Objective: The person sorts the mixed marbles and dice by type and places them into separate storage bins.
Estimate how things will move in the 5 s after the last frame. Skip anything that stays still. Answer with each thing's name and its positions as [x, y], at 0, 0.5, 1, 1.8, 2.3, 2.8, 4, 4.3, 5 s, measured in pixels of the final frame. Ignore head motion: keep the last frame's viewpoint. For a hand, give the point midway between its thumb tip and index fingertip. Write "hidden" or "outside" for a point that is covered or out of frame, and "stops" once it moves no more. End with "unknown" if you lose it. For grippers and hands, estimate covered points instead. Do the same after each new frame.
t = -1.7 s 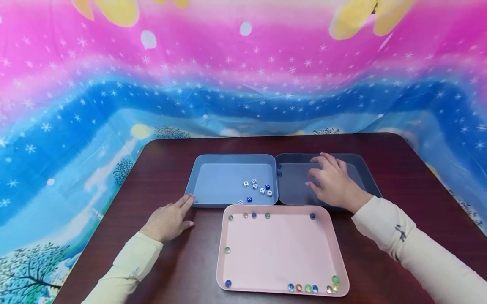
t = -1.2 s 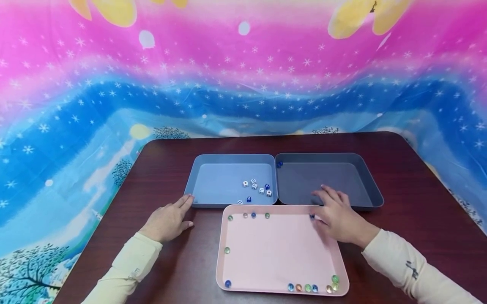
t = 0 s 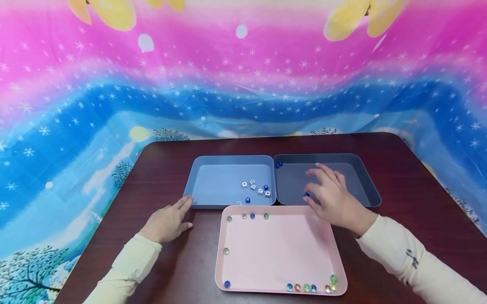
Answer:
dark blue marble: [307, 195] [287, 167] [303, 163] stops
green marble: [333, 278] [333, 278] [333, 278] [332, 278] [331, 278] [314, 216] [276, 168] stops
right hand: [310, 198] [289, 171] [297, 179] [335, 275] [336, 276] [318, 217] [306, 199] [318, 251] [329, 289]

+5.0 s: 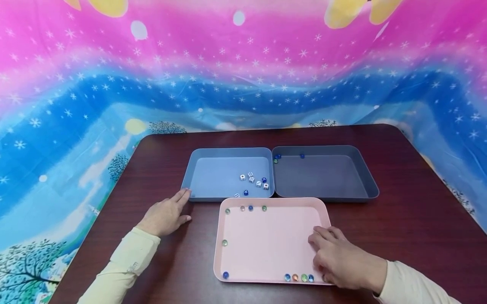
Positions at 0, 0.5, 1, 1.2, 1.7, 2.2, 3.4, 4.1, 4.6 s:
amber marble: [324, 278] [318, 260] [299, 185] [289, 171] [274, 166] stops
blue swirl marble: [310, 278] [310, 278] [310, 278] [310, 278] [310, 278] [310, 278] [306, 271] [308, 213] [290, 173]
right hand: [328, 280] [322, 259] [303, 188] [294, 172] [292, 173] [299, 227] [309, 274] [313, 216] [294, 176]

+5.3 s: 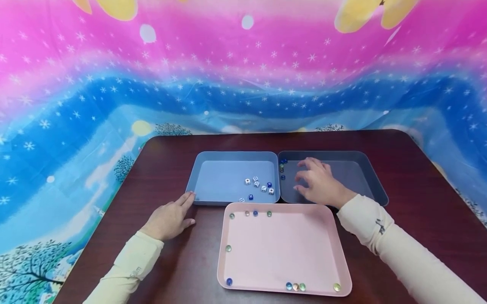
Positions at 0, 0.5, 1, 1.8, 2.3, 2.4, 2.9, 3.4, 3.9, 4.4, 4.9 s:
green swirl marble: [269, 214] [269, 214] [269, 214] [285, 225] [306, 204] [304, 198] [292, 175] [281, 177] stops
right hand: [298, 187] [272, 215] [268, 214] [288, 225] [308, 205] [308, 197] [295, 177] [299, 173] [294, 201] [261, 213] [261, 213]

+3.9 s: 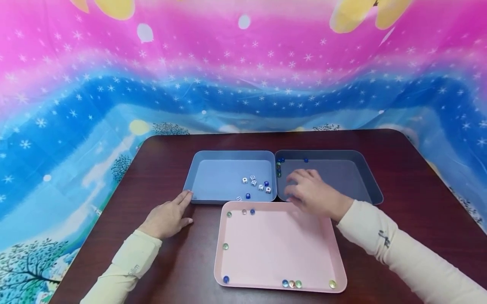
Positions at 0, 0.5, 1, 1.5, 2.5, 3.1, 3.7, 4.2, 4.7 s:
blue marble: [253, 211] [253, 211] [252, 212] [266, 220] [286, 178] [277, 182] stops
right hand: [291, 199] [258, 211] [258, 211] [268, 221] [289, 179] [295, 192] [298, 279] [295, 290] [304, 287]

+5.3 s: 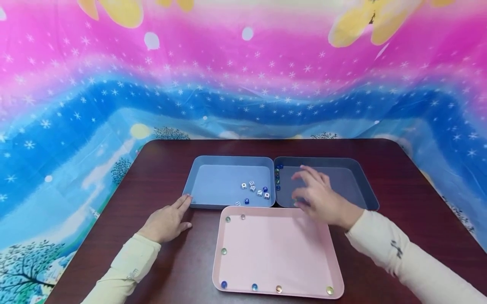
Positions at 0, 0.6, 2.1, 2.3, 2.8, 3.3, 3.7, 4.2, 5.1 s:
light green marble: [295, 203] [277, 189] stops
yellow marble: [330, 291] [330, 291] [328, 288] [327, 287] [305, 233] [282, 196] [277, 193] stops
orange swirl marble: [279, 289] [279, 289] [279, 289] [279, 289] [279, 289] [279, 289] [279, 289] [279, 289] [274, 280]
right hand: [298, 205] [289, 187] [330, 276] [326, 269] [310, 235] [289, 190] [292, 202] [277, 276] [284, 284]

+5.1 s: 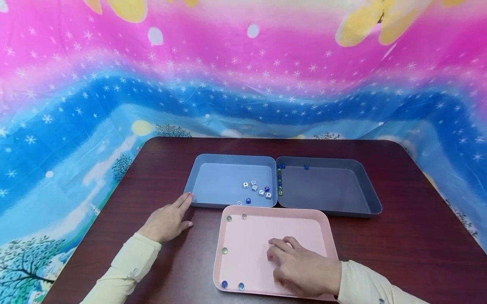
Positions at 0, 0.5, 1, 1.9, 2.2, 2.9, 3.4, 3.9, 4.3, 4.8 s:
orange swirl marble: [279, 282] [301, 228] [299, 182] [282, 176] stops
clear pinkish marble: [244, 217] [244, 217] [244, 217] [244, 217] [244, 217] [247, 219] [286, 203] [284, 194] [283, 187] [281, 179]
right hand: [286, 285] [305, 230] [302, 186] [262, 218] [247, 217] [251, 220] [288, 205] [297, 186] [275, 204] [236, 222]

